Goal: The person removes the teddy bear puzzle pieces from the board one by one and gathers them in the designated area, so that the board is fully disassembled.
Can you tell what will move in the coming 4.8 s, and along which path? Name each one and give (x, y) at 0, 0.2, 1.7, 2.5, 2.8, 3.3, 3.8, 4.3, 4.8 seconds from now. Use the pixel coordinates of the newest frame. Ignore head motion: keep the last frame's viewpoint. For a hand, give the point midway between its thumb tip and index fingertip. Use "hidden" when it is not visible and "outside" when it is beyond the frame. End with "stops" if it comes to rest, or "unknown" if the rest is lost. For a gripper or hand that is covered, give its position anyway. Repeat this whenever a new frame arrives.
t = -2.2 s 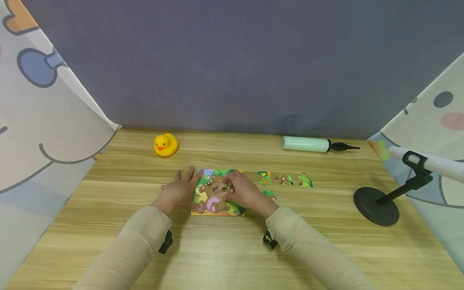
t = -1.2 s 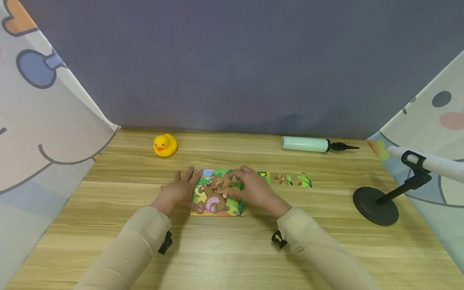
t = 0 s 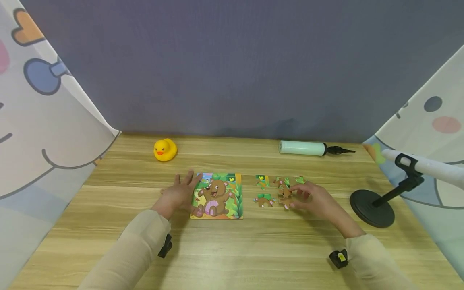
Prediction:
pink belly and brown foot puzzle piece: (217, 210) (217, 210) (217, 210) (217, 210) (217, 210) (216, 209) (217, 207) (217, 204) (220, 198)
right hand: (290, 201) (293, 204) (280, 199) (230, 205) (221, 209) (219, 213) (219, 213) (219, 209) (226, 203)

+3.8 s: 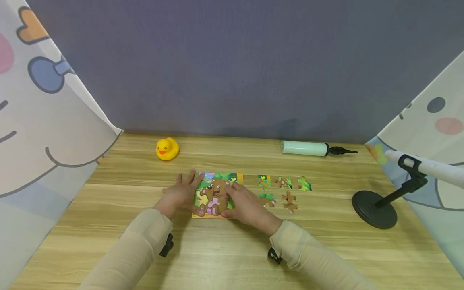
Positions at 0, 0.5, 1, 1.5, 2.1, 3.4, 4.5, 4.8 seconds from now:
pink belly and brown foot puzzle piece: (219, 206) (219, 204) (222, 197) (251, 196) (283, 199) (312, 203) stops
right hand: (221, 212) (221, 209) (227, 202) (255, 200) (289, 202) (318, 208) (266, 192) (248, 193)

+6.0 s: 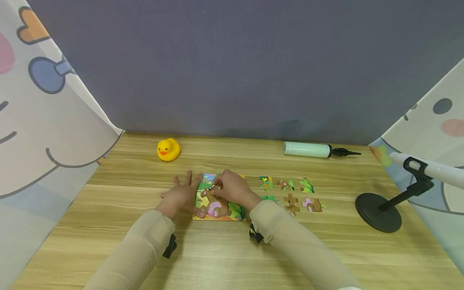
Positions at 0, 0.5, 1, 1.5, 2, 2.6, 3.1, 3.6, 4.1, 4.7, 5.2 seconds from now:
blue and green corner puzzle piece: (209, 180) (209, 180) (209, 180) (209, 183) (220, 190) (242, 197) (265, 209) (270, 221) stops
right hand: (210, 193) (212, 193) (210, 190) (211, 193) (222, 194) (246, 200) (270, 212) (276, 226) (276, 227) (263, 216) (239, 204)

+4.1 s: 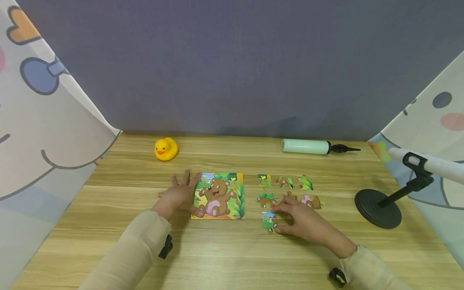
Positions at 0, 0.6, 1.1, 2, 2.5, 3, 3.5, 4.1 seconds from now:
right hand: (274, 225) (261, 215) (237, 202) (208, 199) (208, 201) (207, 190) (211, 196) (210, 194)

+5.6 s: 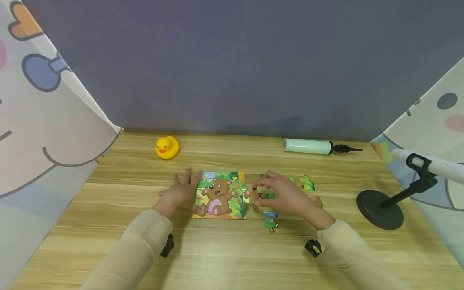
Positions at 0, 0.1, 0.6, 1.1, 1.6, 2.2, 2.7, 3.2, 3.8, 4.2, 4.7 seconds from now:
bear arm puzzle piece with pale yellow edge: (252, 196) (256, 196) (284, 207) (299, 222) stops
yellow corner puzzle piece with bear foot: (202, 209) (202, 209) (202, 209) (202, 209) (202, 209) (202, 209) (202, 209) (202, 209) (202, 209) (205, 206) (213, 199)
right hand: (254, 198) (260, 200) (289, 210) (304, 227) (303, 232) (286, 213) (247, 208) (218, 212) (205, 213) (206, 212) (217, 204)

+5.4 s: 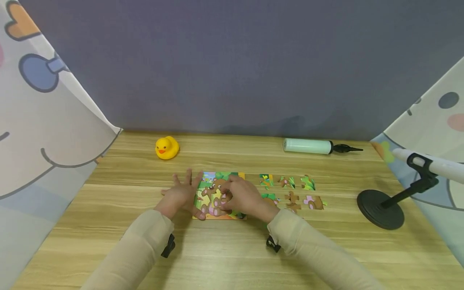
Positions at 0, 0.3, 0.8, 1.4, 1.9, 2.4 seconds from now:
yellow corner puzzle piece with bear foot: (218, 200) (223, 200) (241, 198) (273, 203) (309, 209) hidden
right hand: (220, 207) (225, 206) (243, 204) (280, 210) (316, 217) unknown

